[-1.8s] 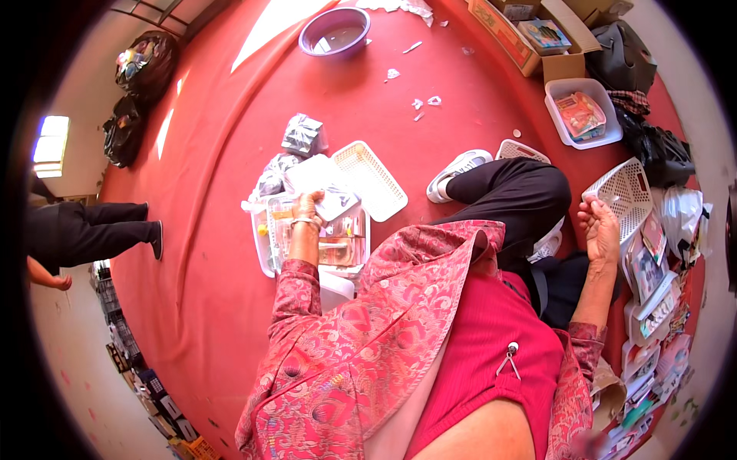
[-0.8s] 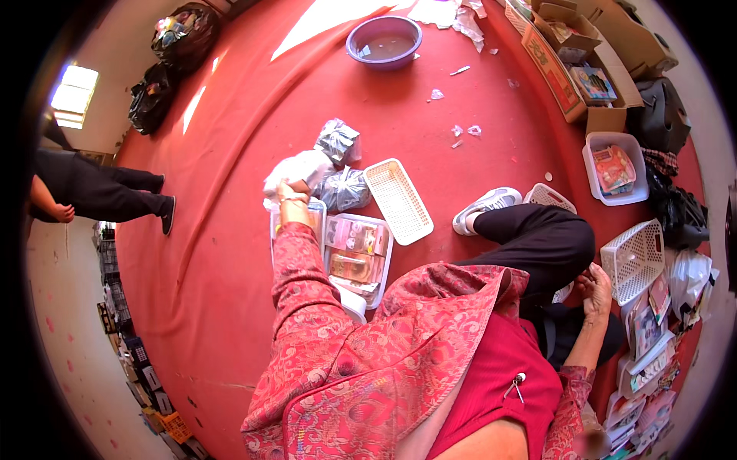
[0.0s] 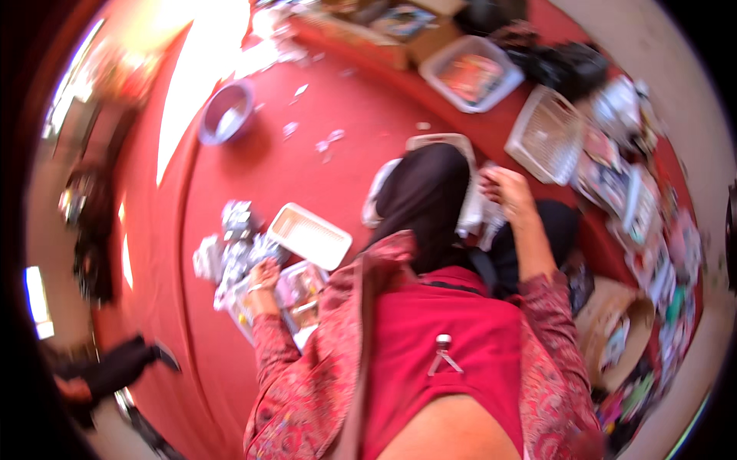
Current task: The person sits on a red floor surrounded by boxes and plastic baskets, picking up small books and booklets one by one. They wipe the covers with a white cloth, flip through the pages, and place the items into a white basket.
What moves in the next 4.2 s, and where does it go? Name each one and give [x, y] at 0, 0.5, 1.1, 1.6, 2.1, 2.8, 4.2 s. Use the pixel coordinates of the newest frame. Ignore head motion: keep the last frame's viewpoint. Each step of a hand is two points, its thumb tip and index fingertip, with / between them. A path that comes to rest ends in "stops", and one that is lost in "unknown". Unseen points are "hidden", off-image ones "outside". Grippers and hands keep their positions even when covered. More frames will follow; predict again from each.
white wiping cloth: hidden [543, 144] [543, 144] [543, 144] [547, 130] [543, 133] [552, 178]
left hand: [264, 258]/[266, 259] [320, 88]/[327, 74] [482, 84]/[484, 87] [527, 172]/[524, 171] [527, 116]/[521, 122] [533, 119]/[534, 114] [518, 108]/[527, 119]
right hand: [489, 170]/[485, 175] [565, 180]/[558, 187] [509, 182]/[507, 188] [526, 139]/[529, 124] [551, 121]/[548, 126] [553, 130]/[553, 138] [547, 182]/[549, 179]

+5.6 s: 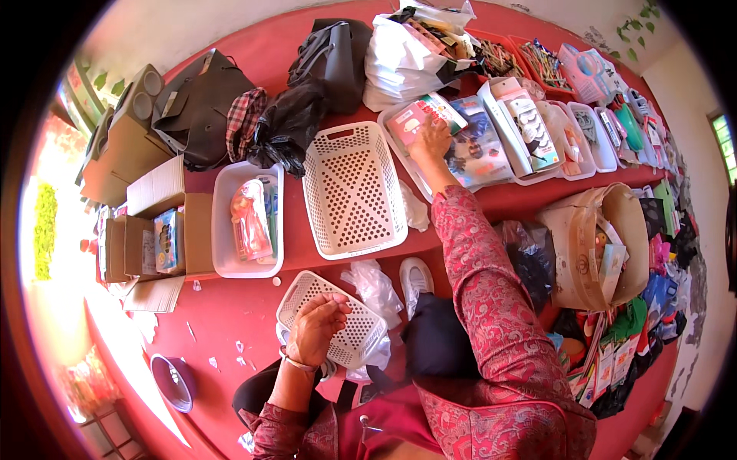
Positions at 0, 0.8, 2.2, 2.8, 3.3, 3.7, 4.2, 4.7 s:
white wiping cloth: [415, 209] [415, 209] [391, 247] [307, 231] [314, 225] [298, 323] [280, 333] [298, 295]
small pink notebook: [411, 124] [375, 220] [289, 315] [292, 333] [297, 322] [257, 300] [244, 289] [279, 314]
left hand: [333, 301]/[343, 300] [327, 272]/[339, 256] [244, 292]/[297, 258] [271, 312]/[306, 277] [300, 299]/[307, 279] [241, 282]/[260, 265] [223, 282]/[242, 260] [253, 283]/[268, 265]
right hand: [410, 144]/[435, 119] [397, 195]/[389, 192] [399, 248]/[393, 229] [303, 239]/[323, 229] [309, 230]/[317, 216] [314, 315]/[301, 304] [301, 327]/[289, 316] [278, 276]/[288, 282]

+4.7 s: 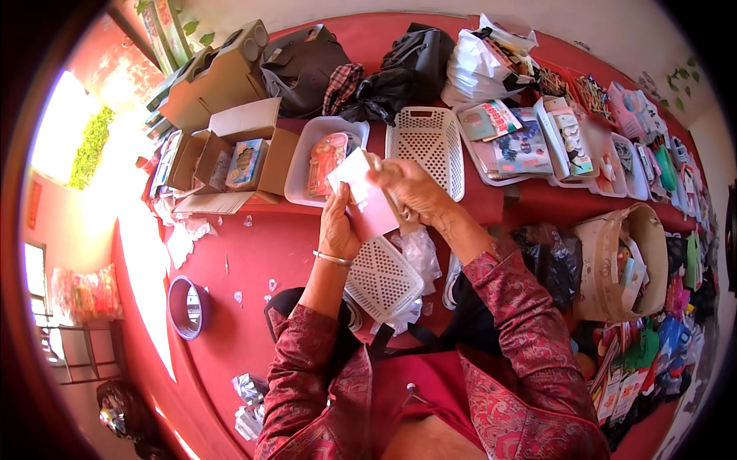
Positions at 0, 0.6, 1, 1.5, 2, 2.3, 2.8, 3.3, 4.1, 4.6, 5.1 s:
white wiping cloth: [386, 184] [386, 213] [356, 175] [421, 188] [389, 216] [405, 217] [384, 214] [411, 229] [428, 226] [425, 221] [439, 213]
small pink notebook: [365, 195] [341, 196] [381, 227] [362, 201] [349, 199] [358, 182] [344, 199] [358, 195] [370, 189] [360, 185] [366, 188]
left hand: [340, 183]/[355, 176] [300, 185]/[353, 167] [345, 191]/[399, 191] [319, 187]/[359, 174] [312, 187]/[357, 175] [306, 187]/[348, 170] [313, 187]/[350, 180] [320, 185]/[355, 177] [341, 190]/[364, 178] [317, 194]/[347, 174] [312, 190]/[347, 175]
right hand: [376, 165]/[376, 180] [386, 205]/[374, 195] [366, 179]/[375, 169] [397, 180]/[400, 160] [368, 232]/[369, 193] [385, 190]/[396, 199] [360, 229]/[373, 202] [387, 203]/[400, 210] [404, 187]/[399, 195] [408, 177]/[394, 183] [416, 184]/[417, 198]

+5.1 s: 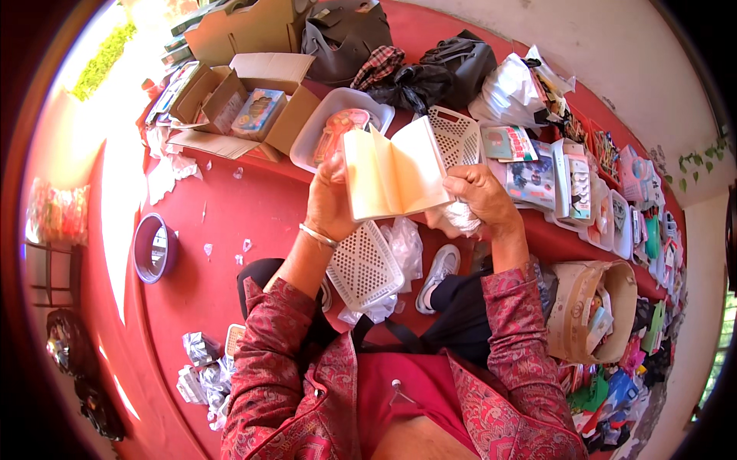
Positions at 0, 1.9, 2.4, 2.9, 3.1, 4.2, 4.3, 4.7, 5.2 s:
white wiping cloth: [456, 216] [413, 211] [429, 213] [399, 139] [472, 162] [431, 156] [454, 154] [430, 160] [454, 164]
small pink notebook: [395, 171] [367, 160] [418, 176] [416, 183] [398, 177] [394, 192] [408, 200] [397, 196] [386, 186]
left hand: [338, 156]/[377, 153] [320, 157]/[326, 151] [398, 217]/[421, 159] [375, 211]/[390, 179] [378, 208]/[394, 178] [391, 208]/[397, 189] [405, 222]/[411, 204] [391, 210]/[395, 190] [367, 184]/[383, 182]
right hand: [447, 182]/[443, 196] [419, 154]/[403, 164] [421, 172]/[425, 192] [372, 173]/[375, 164] [469, 148]/[469, 144] [427, 146]/[426, 143] [460, 133]/[457, 135] [428, 150]/[431, 146] [469, 134]/[463, 134]

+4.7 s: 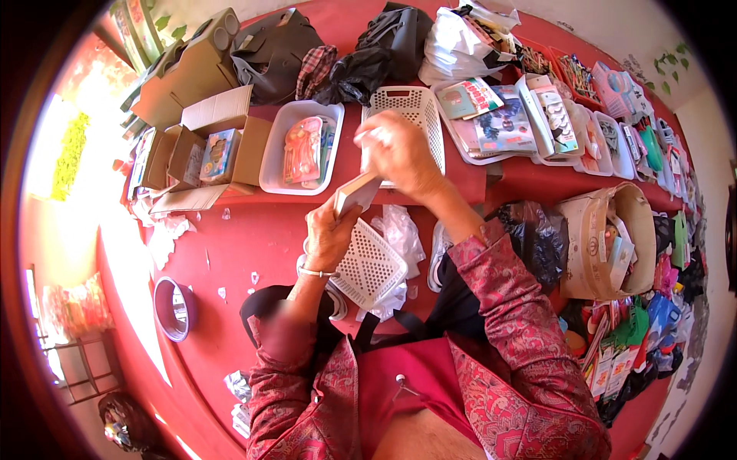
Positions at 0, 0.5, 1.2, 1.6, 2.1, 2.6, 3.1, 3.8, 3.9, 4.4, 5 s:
white wiping cloth: [371, 149] [399, 144] [359, 208] [375, 201] [396, 193] [380, 220] [407, 234] [397, 255] [397, 257] [389, 249] [375, 238]
small pink notebook: [358, 193] [338, 190] [314, 181] [313, 155] [297, 184] [327, 166] [358, 191] [345, 219] [346, 220] [342, 211] [356, 206]
left hand: [357, 208]/[354, 188] [324, 192]/[340, 185] [305, 183]/[323, 172] [297, 178]/[341, 173] [276, 179]/[297, 164] [284, 185]/[302, 172] [334, 195]/[338, 182] [337, 222]/[336, 220] [338, 222]/[337, 219] [328, 215]/[330, 208] [317, 201]/[321, 196]
right hand: [365, 140]/[368, 135] [403, 108]/[398, 110] [330, 191]/[336, 173] [363, 168]/[366, 164] [368, 170]/[379, 171] [346, 189]/[351, 198] [373, 203]/[369, 201] [369, 229]/[372, 237] [369, 227]/[370, 235] [360, 220]/[360, 226] [354, 190]/[351, 203]

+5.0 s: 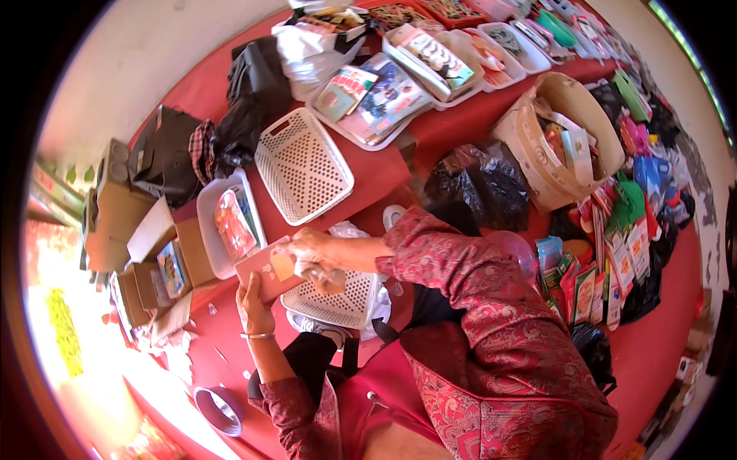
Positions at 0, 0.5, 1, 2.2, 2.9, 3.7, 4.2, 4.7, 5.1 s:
white wiping cloth: [319, 275] [302, 289] [303, 277] [351, 172] [334, 182] [354, 135] [336, 130] [438, 129] [420, 148]
small pink notebook: [272, 269] [254, 269] [254, 247] [303, 162] [312, 197] stops
teal children's book with red title: [344, 93] [344, 93] [344, 93] [344, 93] [344, 93] [344, 90] [343, 88] [400, 98] [394, 108]
left hand: [253, 273]/[256, 265] [240, 291]/[254, 275] [250, 253]/[252, 239] [278, 253]/[280, 251] [306, 261]/[304, 256] [315, 262]/[312, 257] [315, 256]/[314, 253] [328, 259]/[327, 255] [334, 262]/[334, 257]
right hand: [276, 246]/[283, 257] [259, 256]/[262, 263] [267, 238]/[269, 249] [322, 152]/[320, 150] [313, 189]/[314, 187] [346, 108]/[358, 112] [342, 103]/[346, 108] [421, 105]/[423, 105] [408, 122]/[411, 124]

